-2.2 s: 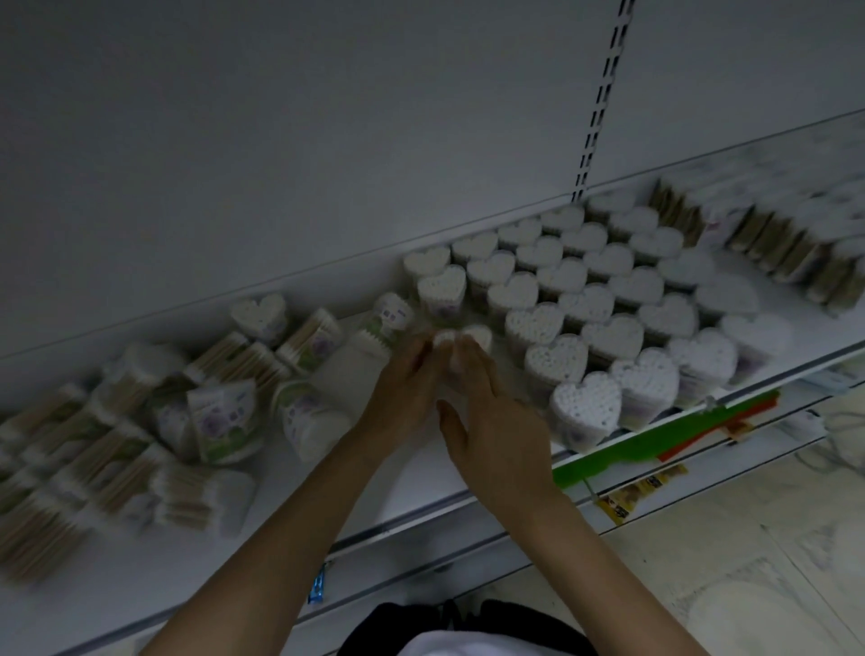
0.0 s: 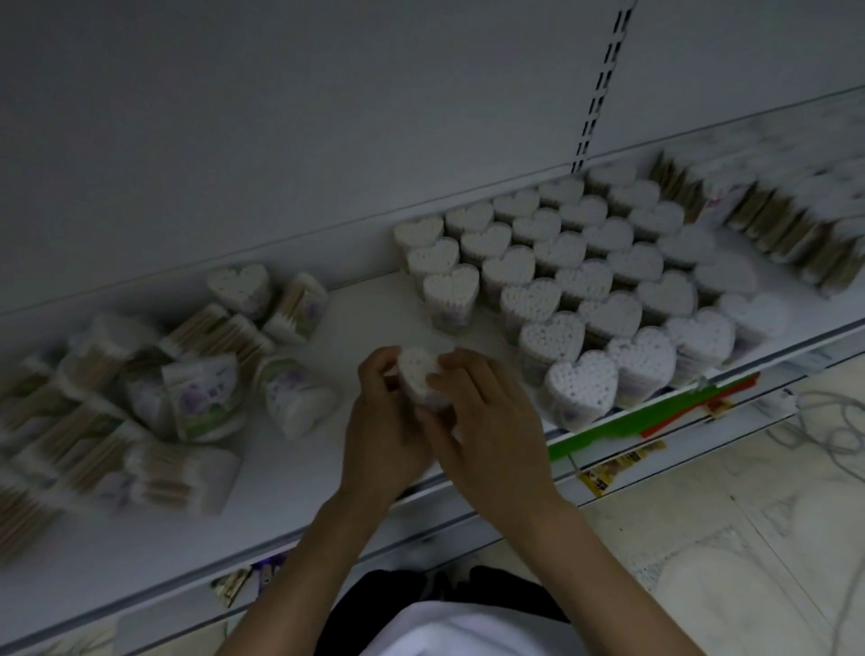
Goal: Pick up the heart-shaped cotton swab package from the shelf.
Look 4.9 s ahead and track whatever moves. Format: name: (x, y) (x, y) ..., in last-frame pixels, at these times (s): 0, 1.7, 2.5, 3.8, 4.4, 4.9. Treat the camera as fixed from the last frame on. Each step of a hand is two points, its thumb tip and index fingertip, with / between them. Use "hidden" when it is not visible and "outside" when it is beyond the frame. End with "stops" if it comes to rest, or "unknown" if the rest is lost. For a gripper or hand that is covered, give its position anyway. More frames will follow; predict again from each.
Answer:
heart-shaped cotton swab package: (422, 377) (472, 323) stops
heart-shaped cotton swab package: (295, 395) (295, 395) (291, 559) (491, 368) stops
left hand: (420, 406)/(406, 351) (400, 405)/(397, 376) (309, 596)/(262, 468) (477, 404)/(455, 372) (516, 410)/(455, 358) (308, 498)/(236, 469)
right hand: (424, 399)/(433, 381) (418, 395)/(395, 361) (311, 590)/(269, 511) (500, 437)/(485, 411) (542, 441)/(533, 411) (336, 513)/(325, 457)

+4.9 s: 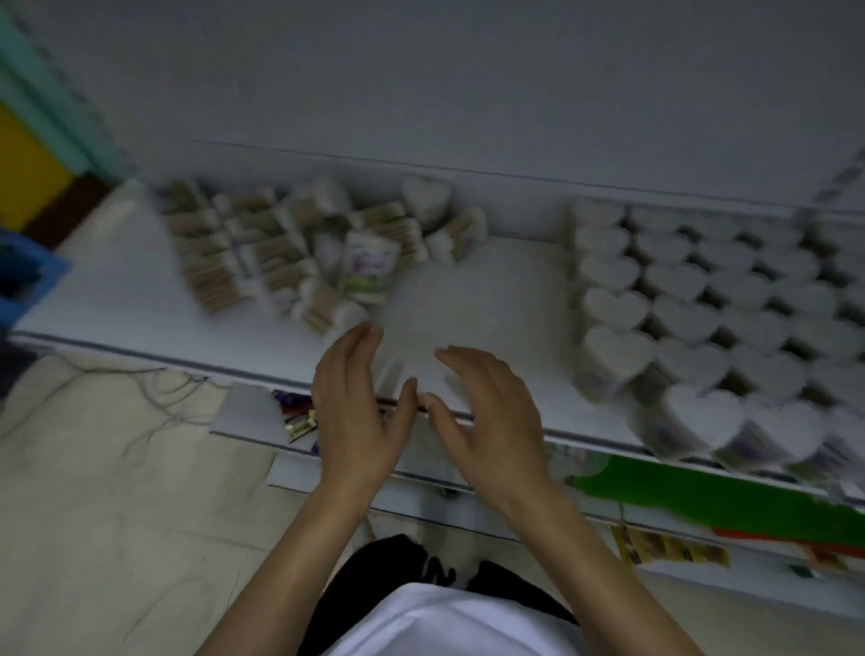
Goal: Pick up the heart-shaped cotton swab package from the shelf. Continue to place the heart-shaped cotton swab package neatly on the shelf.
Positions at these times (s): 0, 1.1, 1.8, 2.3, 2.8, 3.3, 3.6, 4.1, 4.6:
heart-shaped cotton swab package: (368, 266) (485, 360) (602, 399) (606, 399) (612, 407) stops
heart-shaped cotton swab package: (328, 310) (328, 310) (328, 310) (328, 310) (398, 324) (471, 338) (463, 333) (477, 275) (498, 251)
left hand: (409, 374)/(372, 323) (498, 394)/(479, 327) (607, 440)/(602, 387) (619, 442)/(597, 358) (492, 352)/(454, 288) (467, 350)/(449, 297) (448, 339)/(460, 310) (450, 340)/(432, 298) (468, 359)/(471, 349)
right hand: (429, 392)/(437, 350) (492, 388)/(504, 381) (605, 432)/(609, 402) (608, 424)/(625, 386) (537, 377)/(537, 346) (470, 374)/(466, 339) (490, 350)/(457, 332) (497, 301)/(486, 266) (532, 226)/(527, 216)

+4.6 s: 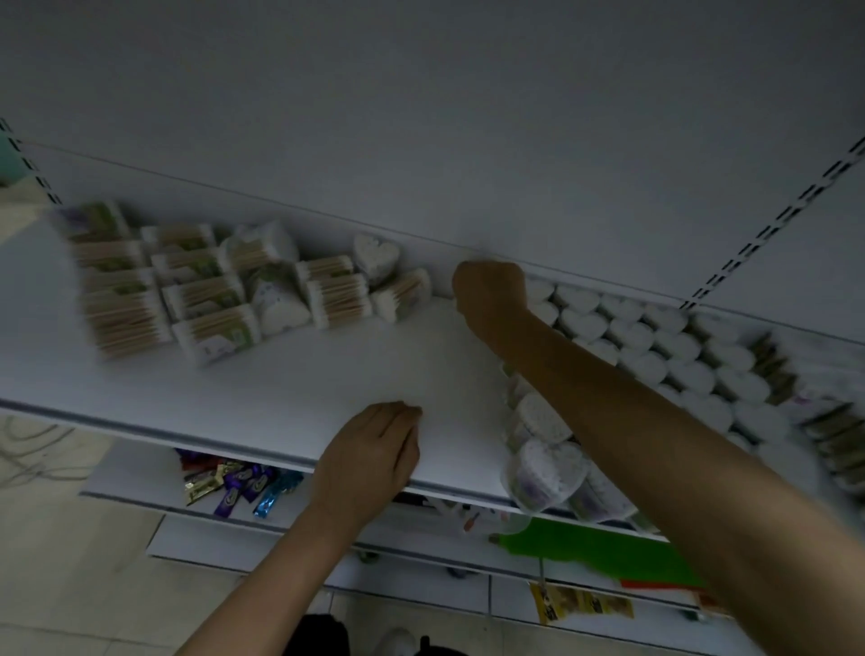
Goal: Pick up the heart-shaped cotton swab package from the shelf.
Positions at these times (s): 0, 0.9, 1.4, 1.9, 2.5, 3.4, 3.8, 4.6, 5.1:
heart-shaped cotton swab package: (448, 315) (486, 280) stops
heart-shaped cotton swab package: (401, 295) (408, 337) (415, 361) (471, 323) (482, 306) stops
heart-shaped cotton swab package: (339, 300) (339, 300) (339, 300) (339, 300) (339, 300) (328, 304) (344, 321) (383, 359) (467, 353)
left hand: (413, 423)/(414, 411) (405, 396)/(346, 325) (414, 390)/(366, 333) (465, 345)/(448, 312) (458, 367)/(459, 316) (286, 344)/(268, 320) (301, 338)/(296, 318) (378, 376)/(374, 341) (453, 372)/(452, 337)
right hand: (477, 296)/(472, 285) (393, 323)/(404, 301) (393, 349)/(392, 308) (457, 350)/(460, 336) (466, 322)/(472, 319) (328, 319)/(335, 276) (348, 333)/(361, 288) (366, 393)/(367, 376) (443, 396)/(447, 379)

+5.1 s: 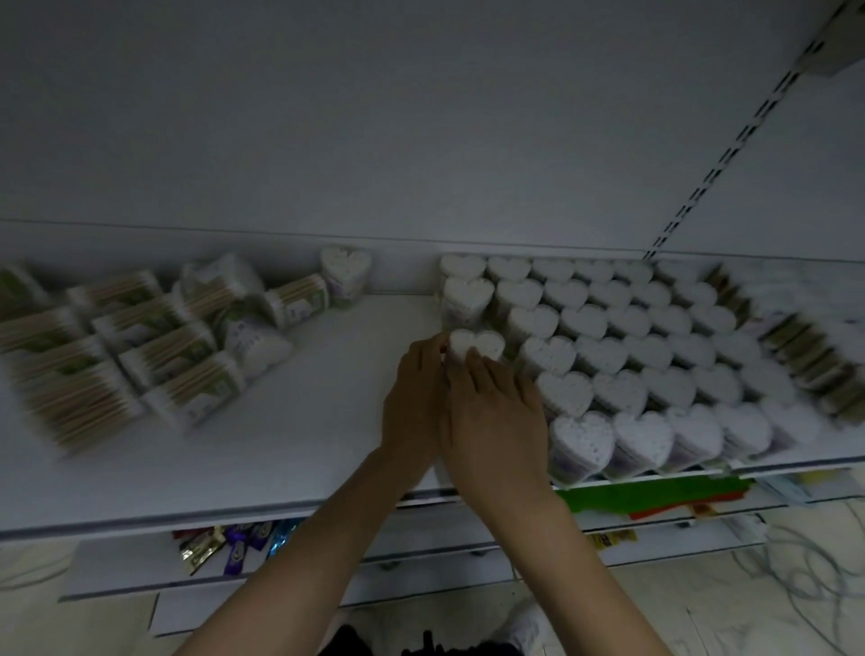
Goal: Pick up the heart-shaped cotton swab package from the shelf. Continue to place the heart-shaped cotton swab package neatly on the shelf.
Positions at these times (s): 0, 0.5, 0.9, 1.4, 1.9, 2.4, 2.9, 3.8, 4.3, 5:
heart-shaped cotton swab package: (474, 349) (479, 328) (480, 323) (480, 324) (479, 322) (480, 314) (480, 324) stops
heart-shaped cotton swab package: (346, 273) (346, 273) (346, 273) (346, 273) (346, 273) (346, 273) (338, 265) (443, 399) (490, 364) (493, 356)
left hand: (459, 369)/(449, 334) (468, 357)/(441, 315) (472, 362)/(446, 315) (471, 357)/(443, 308) (460, 348)/(435, 309) (465, 351)/(424, 306) (364, 382)/(330, 337) (444, 410)/(434, 398) (488, 395)/(451, 342) (486, 394)/(452, 365)
right hand: (461, 398)/(459, 379) (465, 376)/(464, 370) (464, 369)/(463, 363) (470, 365)/(468, 365) (466, 371)/(463, 376) (461, 341)/(458, 325) (341, 281)/(341, 248) (437, 418)/(447, 384) (482, 409)/(483, 376) (487, 394)/(487, 367)

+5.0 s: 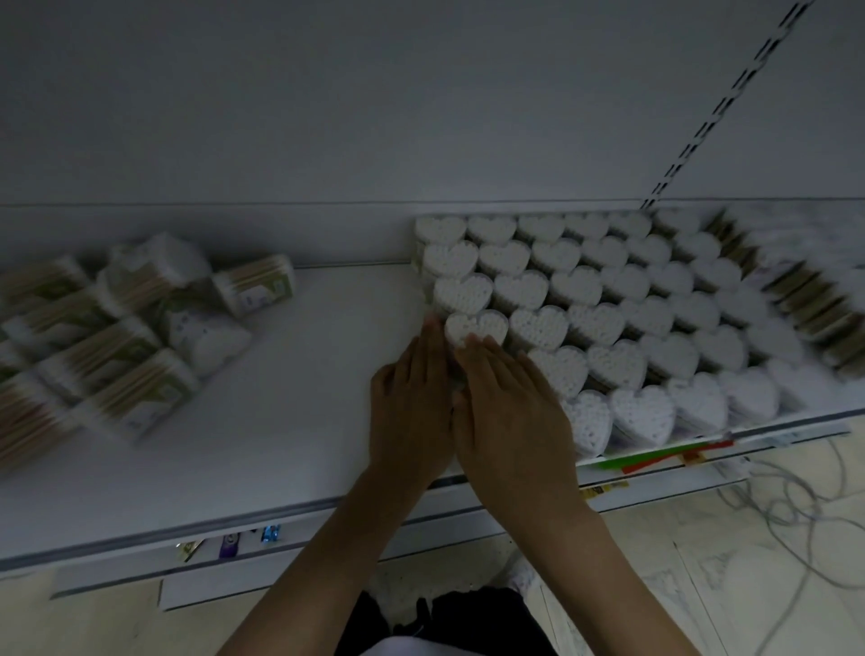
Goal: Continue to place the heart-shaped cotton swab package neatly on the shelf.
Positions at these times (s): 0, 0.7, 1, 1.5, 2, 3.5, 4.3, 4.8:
heart-shaped cotton swab package: (254, 285) (254, 285) (254, 285) (255, 291) (317, 356) (482, 370) stops
left hand: (470, 376)/(432, 343) (459, 369)/(430, 326) (331, 384)/(305, 348) (284, 377)/(260, 350) (325, 393)/(278, 330) (468, 426)/(443, 389) (213, 357)/(122, 183) outside
right hand: (469, 382)/(469, 348) (444, 369)/(434, 345) (274, 318)/(274, 292) (250, 302)/(255, 257) (304, 379)/(307, 344) (491, 437)/(485, 403) (278, 314)/(273, 228) (186, 280)/(231, 231)

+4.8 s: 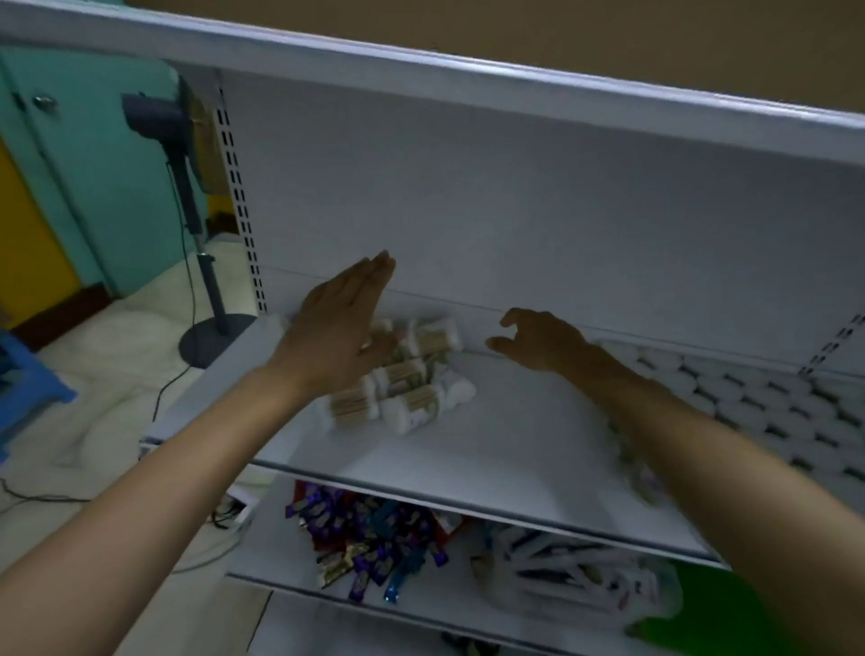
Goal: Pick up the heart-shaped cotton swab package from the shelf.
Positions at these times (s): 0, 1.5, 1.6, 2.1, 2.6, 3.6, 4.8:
heart-shaped cotton swab package: (431, 338) (649, 521) (646, 523) (660, 511) (667, 506) (684, 505) (684, 505)
heart-shaped cotton swab package: (414, 407) (414, 407) (414, 407) (414, 407) (414, 407) (414, 407) (509, 412)
left hand: (400, 334)/(388, 258) (690, 567)/(678, 499) (682, 564)/(673, 500) (671, 550)/(634, 470) (662, 530)/(636, 471) (613, 472)/(612, 463) (517, 447)/(496, 374)
right hand: (484, 339)/(501, 321) (695, 534)/(688, 515) (694, 536)/(684, 518) (702, 529)/(697, 512) (702, 555)/(711, 510) (685, 566)/(691, 510) (528, 397)/(519, 392)

